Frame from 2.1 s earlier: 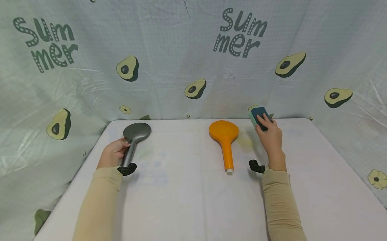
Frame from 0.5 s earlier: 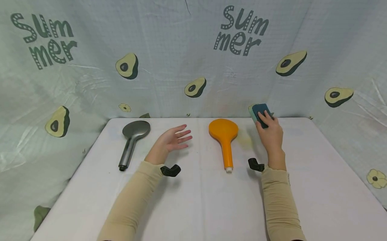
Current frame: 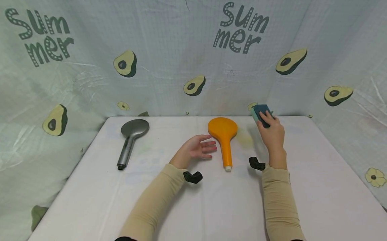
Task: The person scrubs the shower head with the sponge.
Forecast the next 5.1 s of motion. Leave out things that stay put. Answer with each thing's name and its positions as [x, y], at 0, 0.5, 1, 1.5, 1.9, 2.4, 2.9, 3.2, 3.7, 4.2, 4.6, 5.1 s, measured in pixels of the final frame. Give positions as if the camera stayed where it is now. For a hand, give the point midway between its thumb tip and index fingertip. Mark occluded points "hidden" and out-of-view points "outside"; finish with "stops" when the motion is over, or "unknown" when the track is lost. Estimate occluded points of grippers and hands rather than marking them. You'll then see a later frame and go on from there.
orange shower head: [224, 137] [224, 137] [221, 136] [221, 136] [219, 136] [211, 125] [205, 124] [202, 124] stops
teal and green sponge: [261, 114] [261, 115] [260, 115] [260, 116] [259, 117] [259, 114] [257, 111] [251, 110] [238, 111] [230, 112] stops
left hand: [208, 136] [213, 139] [217, 140] [222, 144] [216, 140] [211, 138] [202, 136] [197, 135] [195, 135] [194, 136] [194, 137] [192, 130]

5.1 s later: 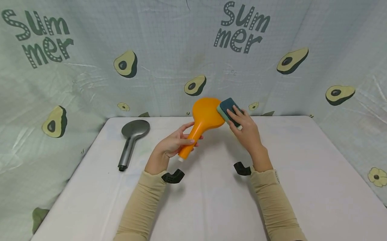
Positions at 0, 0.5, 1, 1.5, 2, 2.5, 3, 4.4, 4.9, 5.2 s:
orange shower head: [202, 123] [198, 121] [201, 124] [205, 126] [207, 126] [208, 128] [211, 130] [216, 132] [217, 133] [216, 137]
teal and green sponge: [229, 111] [215, 114] [216, 115] [226, 111] [217, 114] [208, 119] [230, 112] [237, 112] [208, 123] [224, 114]
left hand: [192, 131] [190, 130] [192, 132] [196, 134] [198, 135] [199, 136] [200, 138] [203, 140] [205, 143] [205, 143]
right hand: [225, 117] [210, 123] [214, 124] [223, 118] [216, 123] [208, 127] [228, 117] [233, 116] [206, 128] [221, 120]

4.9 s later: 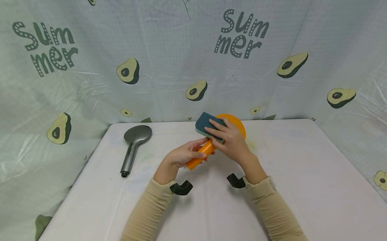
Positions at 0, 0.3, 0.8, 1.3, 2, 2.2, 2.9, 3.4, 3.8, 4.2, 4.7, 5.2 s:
orange shower head: [219, 137] [218, 140] [218, 139] [215, 137] [209, 130] [206, 127] [202, 125] [203, 125] stops
teal and green sponge: [210, 127] [226, 117] [228, 117] [222, 118] [220, 119] [208, 124] [224, 114] [229, 113] [223, 115] [225, 115] [224, 115] [229, 116]
left hand: [207, 147] [207, 147] [207, 146] [206, 143] [202, 138] [199, 135] [197, 132] [197, 132] [199, 132] [198, 132] [197, 132] [195, 136]
right hand: [208, 132] [223, 124] [224, 122] [219, 124] [216, 126] [207, 132] [220, 123] [225, 124] [220, 126] [223, 125] [222, 125] [226, 124]

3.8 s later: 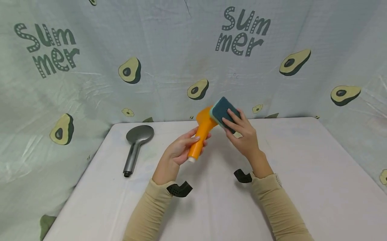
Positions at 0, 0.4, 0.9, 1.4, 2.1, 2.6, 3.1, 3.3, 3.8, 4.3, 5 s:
orange shower head: [206, 125] [206, 124] [206, 122] [207, 125] [212, 133] [215, 137] [219, 138] [219, 139] [220, 138] stops
teal and green sponge: [225, 114] [227, 114] [225, 114] [231, 115] [233, 117] [217, 123] [236, 116] [222, 119] [233, 116] [212, 125] [244, 115]
left hand: [200, 131] [200, 132] [198, 132] [197, 135] [200, 141] [205, 144] [208, 145] [208, 145] stops
right hand: [222, 125] [225, 124] [224, 124] [227, 123] [228, 123] [213, 129] [230, 120] [217, 124] [229, 120] [210, 130] [240, 116]

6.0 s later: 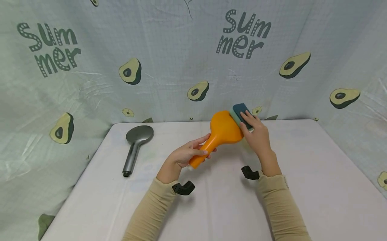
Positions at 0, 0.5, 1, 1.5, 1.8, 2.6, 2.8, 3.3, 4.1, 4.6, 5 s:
orange shower head: [218, 135] [209, 129] [206, 126] [203, 127] [205, 126] [214, 133] [214, 136] [220, 138] [219, 141] [224, 138] [221, 140]
teal and green sponge: [241, 116] [214, 123] [230, 115] [218, 122] [231, 117] [234, 117] [221, 122] [236, 117] [222, 122] [245, 117] [216, 125]
left hand: [207, 144] [202, 137] [199, 134] [197, 133] [199, 134] [206, 141] [208, 142] [211, 145] stops
right hand: [236, 119] [212, 129] [225, 123] [216, 132] [225, 125] [229, 121] [218, 127] [233, 119] [218, 125] [241, 117] [213, 129]

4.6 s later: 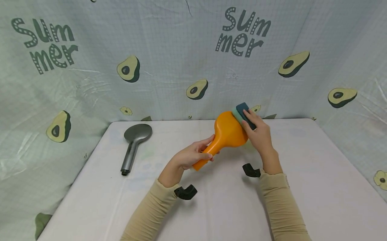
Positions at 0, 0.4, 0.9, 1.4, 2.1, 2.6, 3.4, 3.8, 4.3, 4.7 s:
orange shower head: [223, 137] [220, 138] [226, 142] [223, 141] [221, 140] [218, 141] [209, 129] [203, 126] stops
teal and green sponge: [244, 116] [216, 124] [244, 116] [213, 125] [231, 117] [220, 124] [229, 118] [219, 120] [222, 119] [226, 118]
left hand: [212, 145] [211, 145] [213, 149] [212, 149] [211, 146] [210, 147] [199, 137] [195, 134] stops
right hand: [240, 116] [212, 127] [239, 117] [210, 130] [228, 122] [216, 128] [225, 122] [217, 129] [218, 128] [222, 129]

